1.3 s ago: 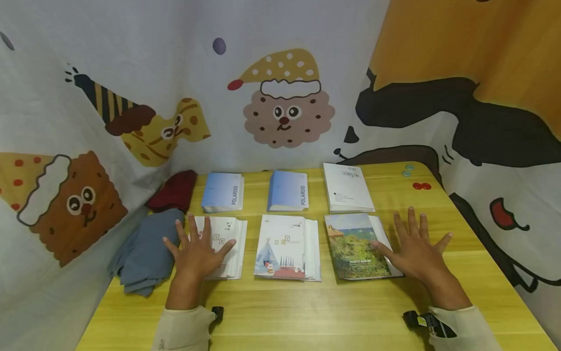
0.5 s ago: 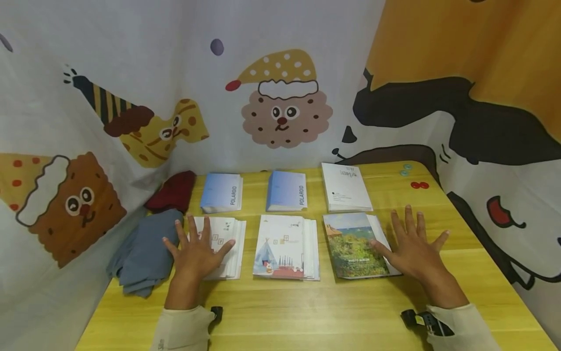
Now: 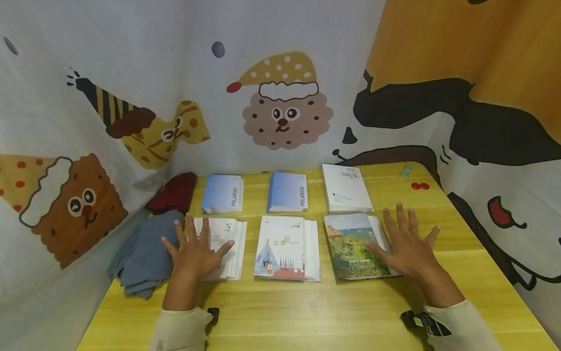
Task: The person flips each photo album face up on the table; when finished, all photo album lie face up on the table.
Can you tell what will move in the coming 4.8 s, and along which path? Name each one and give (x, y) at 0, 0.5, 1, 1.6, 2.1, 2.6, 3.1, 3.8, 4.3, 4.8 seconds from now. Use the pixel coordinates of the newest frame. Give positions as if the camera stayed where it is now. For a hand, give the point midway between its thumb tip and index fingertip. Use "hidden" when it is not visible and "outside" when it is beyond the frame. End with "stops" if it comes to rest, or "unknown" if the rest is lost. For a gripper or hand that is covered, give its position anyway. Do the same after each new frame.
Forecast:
right hand: (377, 226) (336, 219) (281, 225) (237, 244) (227, 255) (226, 257) (223, 254) (217, 237) (233, 228) (233, 248)

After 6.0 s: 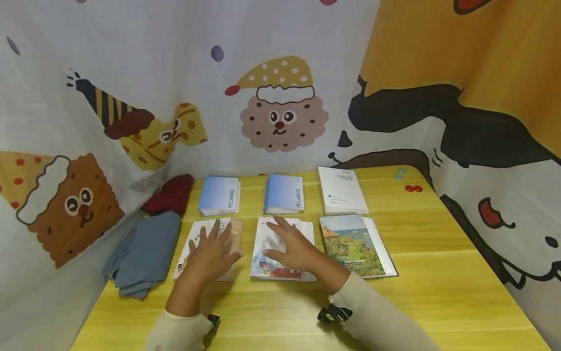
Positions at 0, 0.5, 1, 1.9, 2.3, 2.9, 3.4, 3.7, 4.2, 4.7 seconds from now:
photo album with tent illustration: (283, 250) (283, 250) (283, 249) (279, 244) (273, 237) (278, 240) (276, 247) (275, 250) stops
left hand: (237, 239) (265, 242) (271, 247) (267, 237) (266, 230) (290, 251) (286, 260) (286, 263) (287, 262) (308, 252)
right hand: (267, 237) (283, 247) (292, 248) (286, 247) (281, 242) (297, 231) (297, 250) (294, 255) (296, 253) (320, 236)

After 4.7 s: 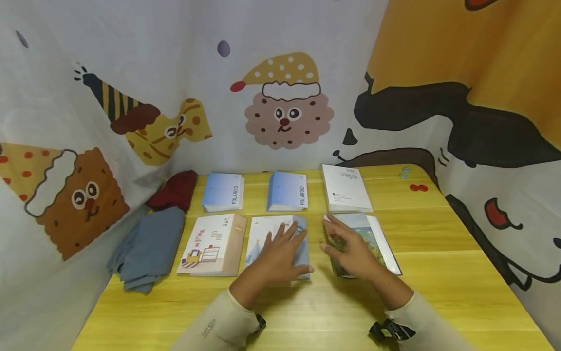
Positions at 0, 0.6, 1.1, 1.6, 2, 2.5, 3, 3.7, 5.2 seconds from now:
green landscape photo album: (361, 246) (361, 246) (360, 246) (360, 246) (357, 244) (350, 236) (360, 232) (365, 240) (364, 249)
left hand: (312, 250) (343, 248) (353, 254) (354, 255) (354, 245) (361, 239) (364, 240) (364, 256) (354, 252)
right hand: (324, 234) (358, 230) (365, 234) (362, 238) (360, 234) (358, 231) (374, 221) (383, 224) (374, 238)

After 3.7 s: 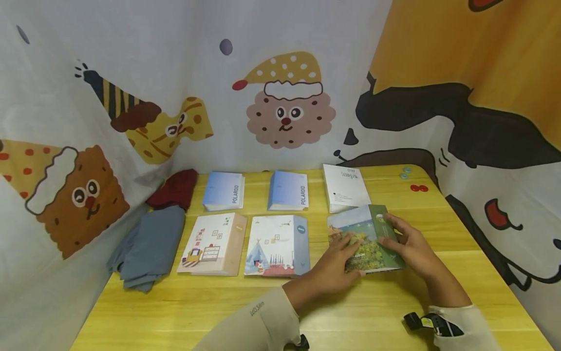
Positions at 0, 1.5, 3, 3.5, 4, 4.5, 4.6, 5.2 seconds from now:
left hand: (365, 256) (355, 251) (221, 195) (220, 192) (222, 196) (223, 197) (222, 196) (225, 187)
right hand: (384, 224) (375, 238) (283, 210) (258, 213) (239, 209) (235, 211) (234, 211) (239, 206)

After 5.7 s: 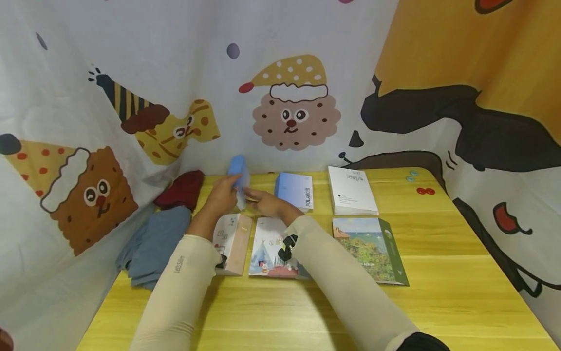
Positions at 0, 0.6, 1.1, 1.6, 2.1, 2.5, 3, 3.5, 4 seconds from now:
blue Polaroid photo album: (238, 181) (241, 187) (233, 192) stops
blue Polaroid photo album: (294, 191) (294, 191) (294, 191) (294, 191) (294, 191) (294, 192) (292, 190) (288, 180) (293, 178)
left hand: (239, 180) (241, 193) (240, 203) (256, 196) (279, 196) (287, 201) (286, 198) (288, 184) (291, 181)
right hand: (246, 196) (252, 193) (250, 202) (267, 189) (291, 189) (297, 194) (297, 193) (296, 187) (299, 181)

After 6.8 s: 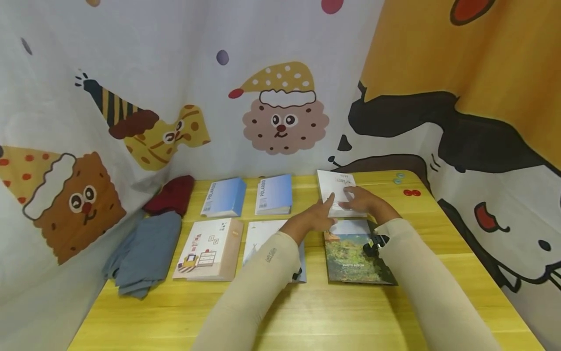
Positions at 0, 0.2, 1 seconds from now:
white photo album with black lettering: (342, 194) (339, 192) (340, 179)
left hand: (338, 206) (338, 201) (350, 192)
right hand: (345, 195) (344, 194) (345, 179)

